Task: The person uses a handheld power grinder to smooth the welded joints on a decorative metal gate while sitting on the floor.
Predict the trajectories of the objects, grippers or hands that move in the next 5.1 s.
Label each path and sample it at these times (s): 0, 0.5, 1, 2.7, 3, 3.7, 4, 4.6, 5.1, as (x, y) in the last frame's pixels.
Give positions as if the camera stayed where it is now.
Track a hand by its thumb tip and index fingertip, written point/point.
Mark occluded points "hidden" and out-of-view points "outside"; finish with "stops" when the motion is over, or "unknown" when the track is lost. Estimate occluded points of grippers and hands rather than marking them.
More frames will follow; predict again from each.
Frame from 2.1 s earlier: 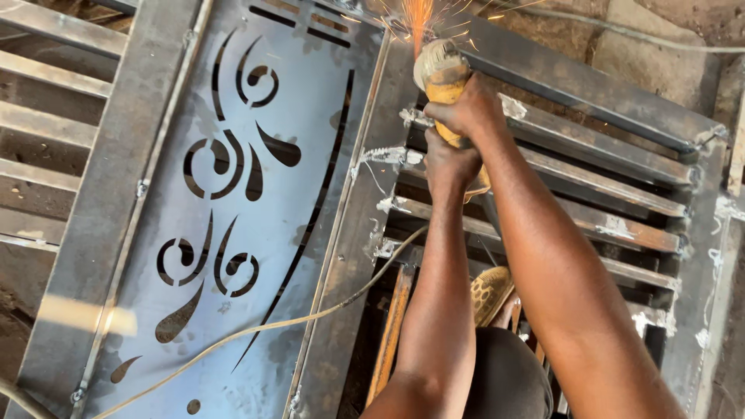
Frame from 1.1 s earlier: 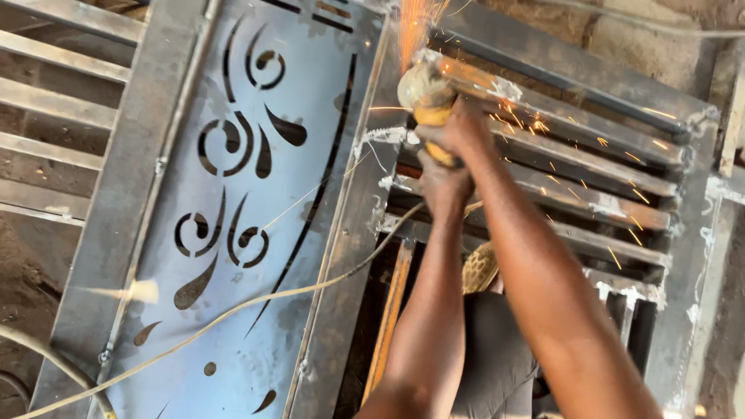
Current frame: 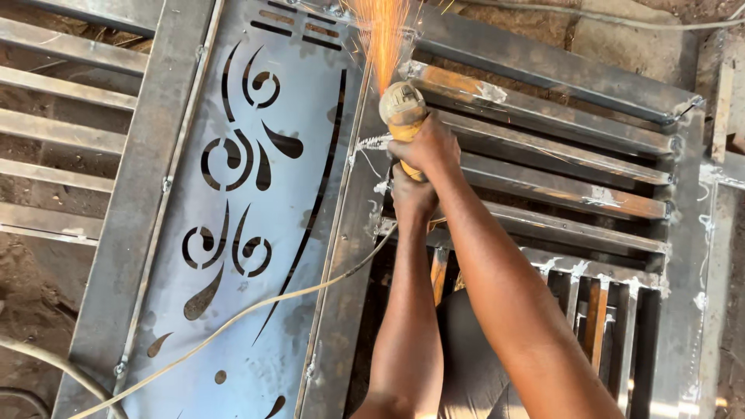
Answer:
yellow corded angle grinder: (406, 126) (423, 125) (573, 83) hidden hidden outside outside (681, 243) (692, 235)
left hand: (453, 167)/(412, 159) (455, 177)/(415, 150) (529, 155)/(520, 100) (352, 405)/(370, 368) (361, 409)/(370, 366) (384, 415)/(376, 375) outside/(370, 388) (728, 311)/(685, 234) (719, 277)/(675, 243)
right hand: (392, 145)/(429, 117) (403, 148)/(434, 136) (533, 115)/(573, 80) unknown

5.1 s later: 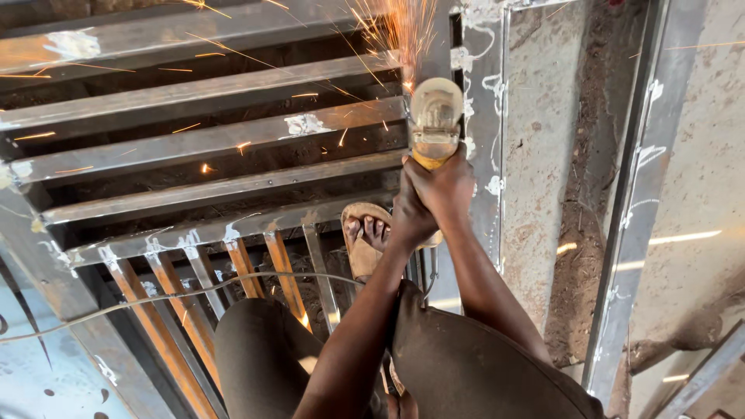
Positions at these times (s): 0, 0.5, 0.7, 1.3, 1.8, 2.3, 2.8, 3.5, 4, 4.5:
yellow corded angle grinder: (433, 147) (418, 147) (426, 148) (423, 146) (420, 137) (418, 141) (417, 151) (427, 149) (432, 149) (422, 160)
left hand: (453, 200)/(418, 161) (440, 197)/(408, 167) (444, 200)/(408, 162) (443, 193)/(411, 163) (446, 189)/(413, 158) (439, 198)/(402, 164) (434, 206)/(408, 172) (444, 208)/(412, 169) (448, 206)/(413, 174) (437, 219)/(413, 189)
right hand: (404, 160)/(445, 145) (393, 173)/(420, 152) (396, 164)/(423, 147) (396, 164)/(431, 143) (390, 159)/(426, 132) (388, 161)/(421, 144) (387, 169)/(417, 152) (393, 167)/(415, 150) (402, 171)/(436, 153) (387, 183)/(424, 159)

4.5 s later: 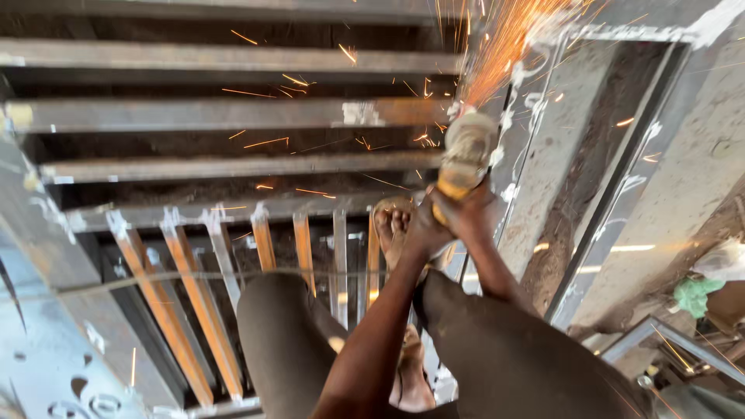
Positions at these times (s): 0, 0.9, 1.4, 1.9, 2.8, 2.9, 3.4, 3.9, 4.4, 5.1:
yellow corded angle grinder: (463, 169) (470, 151) (473, 124) (478, 103) (482, 109) (476, 109) (477, 102) (470, 120) (451, 117) (457, 133)
left hand: (468, 226)/(444, 191) (475, 207)/(455, 167) (481, 183)/(454, 144) (484, 166)/(456, 130) (490, 167)/(462, 136) (484, 168)/(453, 135) (488, 159)/(465, 126) (470, 184)/(447, 141) (460, 165)/(421, 151) (479, 185)/(434, 162)
right hand: (432, 188)/(466, 169) (438, 164)/(468, 152) (443, 139)/(468, 124) (447, 118)/(475, 103) (452, 123)/(483, 110) (446, 126)/(480, 113) (444, 117)/(481, 107) (437, 130)/(454, 117) (437, 133)/(441, 116) (439, 157)/(447, 137)

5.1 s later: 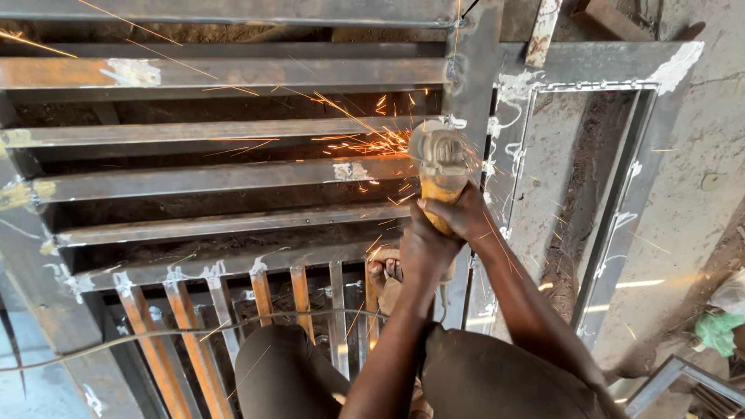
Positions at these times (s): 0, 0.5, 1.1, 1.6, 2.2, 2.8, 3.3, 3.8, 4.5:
yellow corded angle grinder: (441, 180) (464, 109) (483, 107) (456, 96) (462, 95) (466, 104) (460, 118) (471, 122) (472, 115)
left hand: (466, 229)/(422, 208) (484, 158)/(447, 142) (488, 165)/(462, 144) (480, 149)/(452, 126) (488, 151)/(456, 128) (483, 164)/(453, 138) (478, 174)/(458, 155) (484, 175)/(454, 157) (487, 172)/(449, 143)
right hand: (426, 203)/(433, 183) (442, 125)/(462, 113) (450, 120)/(483, 109) (436, 122)/(470, 102) (438, 115)/(470, 91) (436, 123)/(472, 105) (437, 139)/(476, 117) (445, 133)/(476, 123) (444, 125)/(466, 116)

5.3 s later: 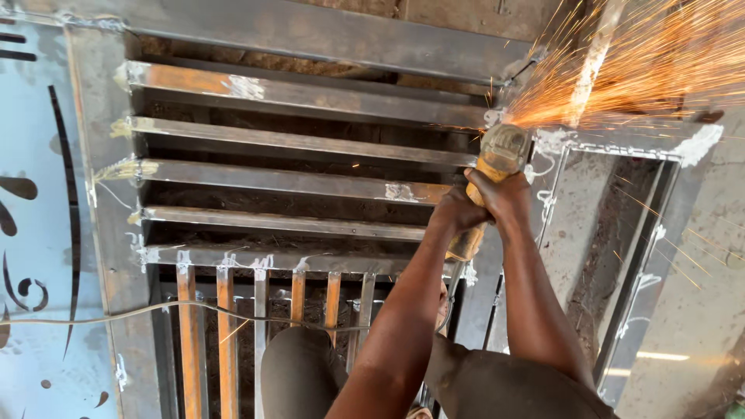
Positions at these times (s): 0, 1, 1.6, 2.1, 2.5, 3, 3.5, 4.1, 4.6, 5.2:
yellow corded angle grinder: (495, 169) (446, 163) (433, 282) (264, 146) outside outside outside outside outside outside
left hand: (497, 219)/(467, 198) (480, 212)/(439, 203) (495, 361)/(386, 318) (323, 196)/(273, 234) outside/(0, 112) outside outside outside outside outside
right hand: (469, 168)/(483, 161) (430, 170)/(440, 168) (403, 307)/(407, 291) (259, 207)/(292, 183) outside outside outside outside outside outside

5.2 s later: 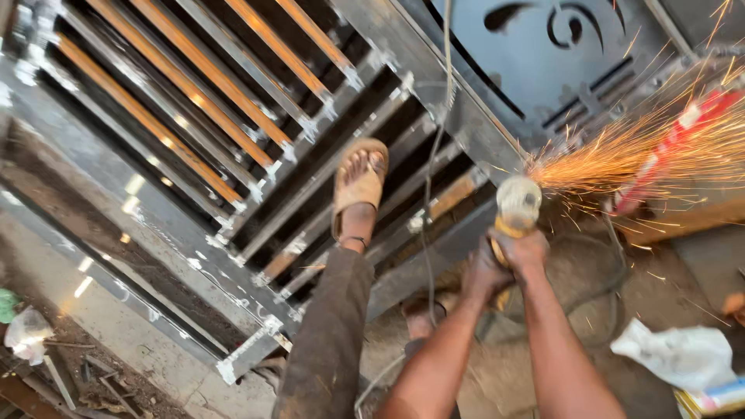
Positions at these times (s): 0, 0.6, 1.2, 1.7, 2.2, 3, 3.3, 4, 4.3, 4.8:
left hand: (529, 269)/(494, 236) (546, 274)/(506, 247) (545, 281)/(505, 250) (553, 280)/(509, 252) (544, 278)/(505, 250) (542, 277)/(502, 245) (545, 273)/(502, 241) (543, 274)/(499, 239) (537, 284)/(495, 251) (535, 277)/(497, 247)
right hand: (489, 233)/(509, 230) (500, 241)/(521, 232) (496, 249)/(515, 239) (502, 247)/(527, 237) (500, 242)/(519, 236) (498, 242)/(518, 235) (503, 238)/(521, 235) (502, 235)/(513, 230) (496, 247)/(511, 243) (493, 243)/(510, 241)

